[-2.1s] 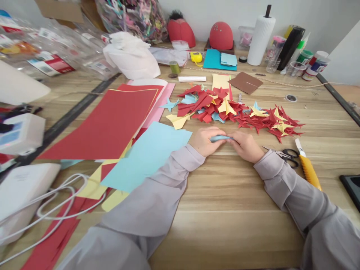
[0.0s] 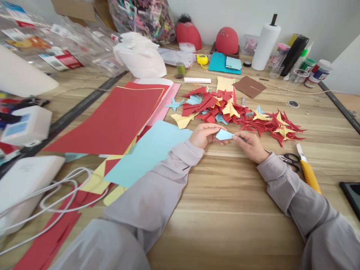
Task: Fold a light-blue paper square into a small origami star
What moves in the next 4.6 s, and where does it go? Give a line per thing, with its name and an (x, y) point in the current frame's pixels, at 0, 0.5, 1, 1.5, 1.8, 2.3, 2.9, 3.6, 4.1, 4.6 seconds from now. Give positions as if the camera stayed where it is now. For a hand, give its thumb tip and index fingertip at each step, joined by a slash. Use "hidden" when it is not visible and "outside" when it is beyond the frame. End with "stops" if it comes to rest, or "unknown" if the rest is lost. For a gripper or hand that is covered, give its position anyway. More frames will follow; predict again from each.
left hand: (224, 129)/(226, 131) (234, 139)/(226, 134) (234, 139)/(228, 136) (232, 137)/(228, 138) (231, 135)/(228, 134) (231, 135)/(228, 136) (228, 128)/(228, 134) (231, 140)/(229, 140) (228, 132)/(227, 136) (229, 131)/(228, 135)

